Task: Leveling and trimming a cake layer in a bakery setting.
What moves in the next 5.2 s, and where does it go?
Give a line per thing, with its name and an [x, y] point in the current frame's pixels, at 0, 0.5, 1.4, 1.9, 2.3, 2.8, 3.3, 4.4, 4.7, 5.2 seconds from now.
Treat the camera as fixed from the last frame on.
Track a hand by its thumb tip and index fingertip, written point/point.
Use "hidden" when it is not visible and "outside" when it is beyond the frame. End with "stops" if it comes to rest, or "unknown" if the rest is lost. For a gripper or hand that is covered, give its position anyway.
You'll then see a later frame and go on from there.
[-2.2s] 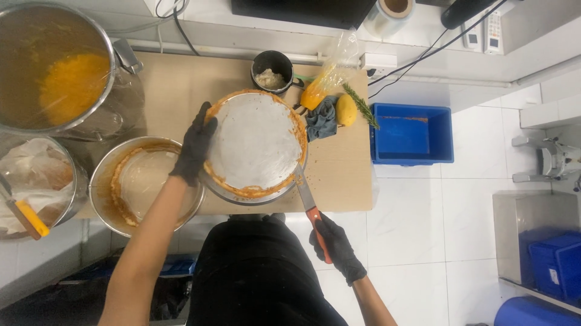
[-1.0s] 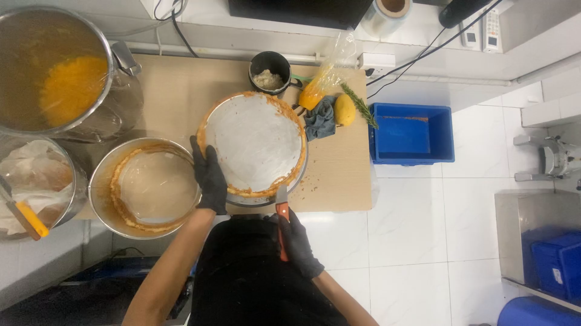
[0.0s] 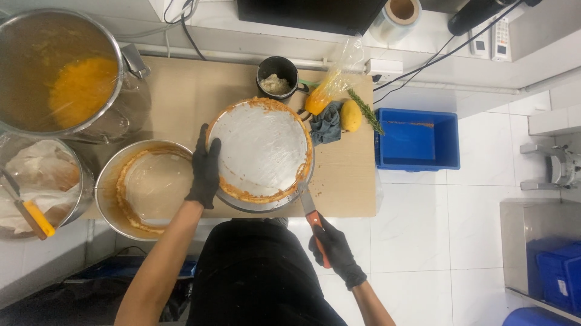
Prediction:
long serrated knife with orange-red handle: [306, 197] [291, 193] [282, 199] [305, 189] [304, 200] [251, 209] [271, 210] [274, 201] [286, 190] [313, 177]
round metal cake pan base: [260, 149] [258, 148] [256, 147] [260, 148] [263, 149] [263, 151] [265, 153] [259, 147] [255, 128] [139, 105]
left hand: [218, 141]/[207, 125] [215, 149]/[200, 137] [220, 164]/[199, 158] [219, 135]/[209, 118] [220, 142]/[208, 128] [219, 162]/[204, 153] [207, 155]/[203, 144] [220, 173]/[232, 157] [229, 137]/[237, 126] [89, 155]/[90, 150]
right hand: [317, 228]/[312, 215] [296, 216]/[296, 201] [280, 223]/[282, 208] [322, 217]/[319, 200] [315, 230]/[311, 216] [258, 230]/[259, 209] [287, 229]/[285, 214] [296, 226]/[291, 210] [311, 222]/[306, 207] [333, 216]/[330, 202]

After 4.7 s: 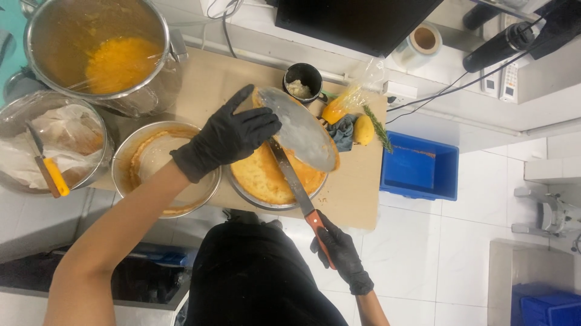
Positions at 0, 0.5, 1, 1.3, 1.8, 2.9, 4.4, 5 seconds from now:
long serrated knife with orange-red handle: [300, 195] [327, 188] [332, 175] [329, 180] [340, 186] [330, 214] [331, 196] [332, 196]
round metal cake pan base: [296, 129] [187, 90] [149, 180] [161, 178] [167, 175] [173, 169] stops
round sponge cake: [274, 165] [274, 165] [274, 165] [274, 165] [274, 165] [285, 161] [276, 168] [285, 156]
left hand: [264, 134]/[274, 126] [130, 127]/[132, 123] [126, 219]/[128, 217] [152, 217]/[145, 210] [149, 193]/[131, 198] [257, 130]/[260, 141] [283, 213]/[292, 193] [261, 191]/[269, 182]
right hand: [321, 230]/[317, 215] [342, 228]/[340, 214] [343, 215]/[341, 201] [341, 218]/[339, 206] [347, 225]/[348, 212] [328, 253]/[334, 238] [331, 232]/[333, 219] [330, 233]/[334, 220]

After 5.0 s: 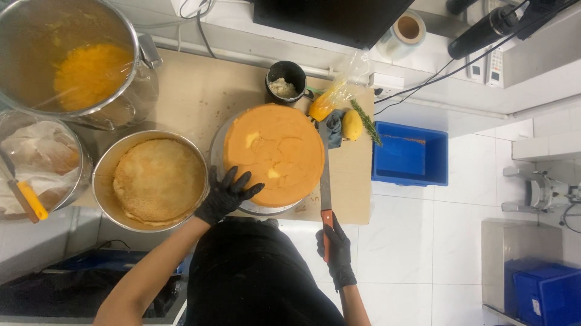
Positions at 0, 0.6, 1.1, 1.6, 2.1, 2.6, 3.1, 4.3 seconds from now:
long serrated knife with orange-red handle: [326, 190] [332, 194] [324, 194] [323, 193] [324, 204] [318, 212] [318, 222] [309, 209]
round sponge cake: [274, 155] [269, 155] [268, 155] [268, 156] [268, 155] [265, 151] [266, 151] [262, 147]
left hand: [253, 192]/[261, 183] [214, 191]/[216, 163] [275, 182]/[279, 155] [277, 191]/[283, 156] [281, 190]/[283, 154] [284, 185]/[281, 151] [288, 182]/[283, 149] [290, 169]/[279, 139]
right hand: [326, 228]/[330, 214] [330, 232]/[331, 219] [325, 233]/[327, 218] [325, 229]/[326, 215] [326, 241]/[326, 226] [322, 249]/[323, 234] [326, 260]/[327, 243] [320, 253]/[320, 236]

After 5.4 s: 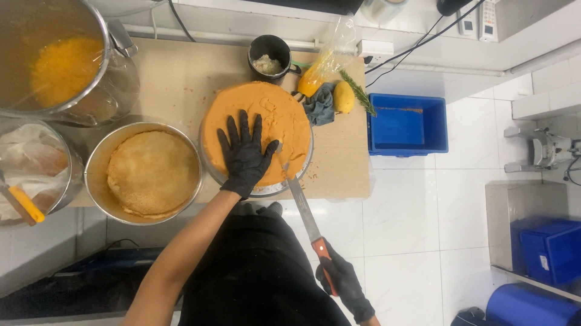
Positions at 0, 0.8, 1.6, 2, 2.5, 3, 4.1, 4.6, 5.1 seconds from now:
long serrated knife with orange-red handle: [307, 217] [297, 202] [294, 214] [296, 219] [295, 218] [299, 220] [290, 210] [287, 205] [290, 210]
left hand: [276, 142]/[257, 115] [266, 141]/[256, 113] [254, 135]/[241, 107] [253, 137]/[233, 112] [253, 140]/[242, 113] [257, 142]/[239, 114] [258, 146]/[244, 118] [267, 153]/[241, 128] [255, 145]/[233, 120]
right hand: [323, 256]/[321, 239] [312, 246]/[312, 229] [309, 254]/[309, 239] [309, 257]/[309, 240] [311, 257]/[312, 243] [315, 258]/[313, 243] [304, 248]/[304, 234] [300, 243]/[301, 227] [303, 246]/[303, 229]

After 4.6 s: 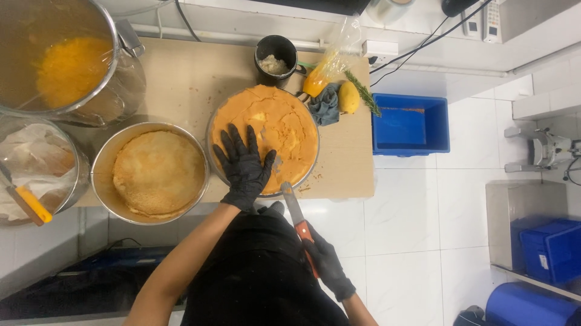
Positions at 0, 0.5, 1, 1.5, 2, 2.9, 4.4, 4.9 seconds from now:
long serrated knife with orange-red handle: [292, 204] [295, 208] [296, 205] [295, 207] [298, 195] [290, 175] [298, 184] [294, 186]
brown cake crust trimmings: hidden hidden hidden hidden hidden [256, 139] [269, 154] [272, 146]
left hand: [273, 151]/[247, 126] [260, 143]/[238, 118] [271, 157]/[244, 134] [265, 153]/[245, 129] [259, 146]/[233, 119] [255, 153]/[229, 123] [275, 145]/[267, 112] [293, 181]/[274, 125]
right hand: [306, 241]/[306, 225] [308, 244]/[308, 227] [309, 242]/[309, 226] [308, 244]/[307, 228] [309, 233]/[309, 215] [309, 211]/[295, 203] [310, 226]/[315, 203] [300, 232]/[310, 207]

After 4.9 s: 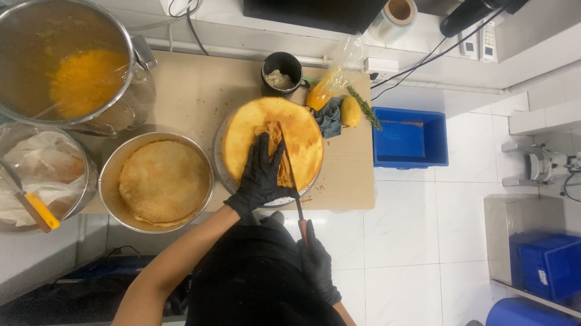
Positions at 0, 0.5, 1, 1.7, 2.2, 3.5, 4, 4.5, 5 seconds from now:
long serrated knife with orange-red handle: [297, 199] [283, 198] [260, 193] [231, 185] [314, 188] [192, 206] [270, 189] [322, 193] [319, 189]
brown cake crust trimmings: [276, 158] [273, 153] [238, 123] [138, 193] [155, 189] stops
left hand: [296, 194]/[279, 140] [288, 148]/[268, 124] [245, 132]/[229, 113] [166, 164]/[149, 149] [266, 128]/[265, 124] [138, 179]/[154, 176] [186, 160]/[156, 140] [285, 172]/[290, 141] [286, 172]/[291, 139]
right hand: [302, 245]/[312, 220] [286, 245]/[296, 218] [273, 242]/[278, 211] [255, 226]/[256, 201] [316, 233]/[321, 214] [230, 235]/[223, 217] [282, 232]/[287, 211] [322, 233]/[323, 218] [317, 228]/[319, 213]

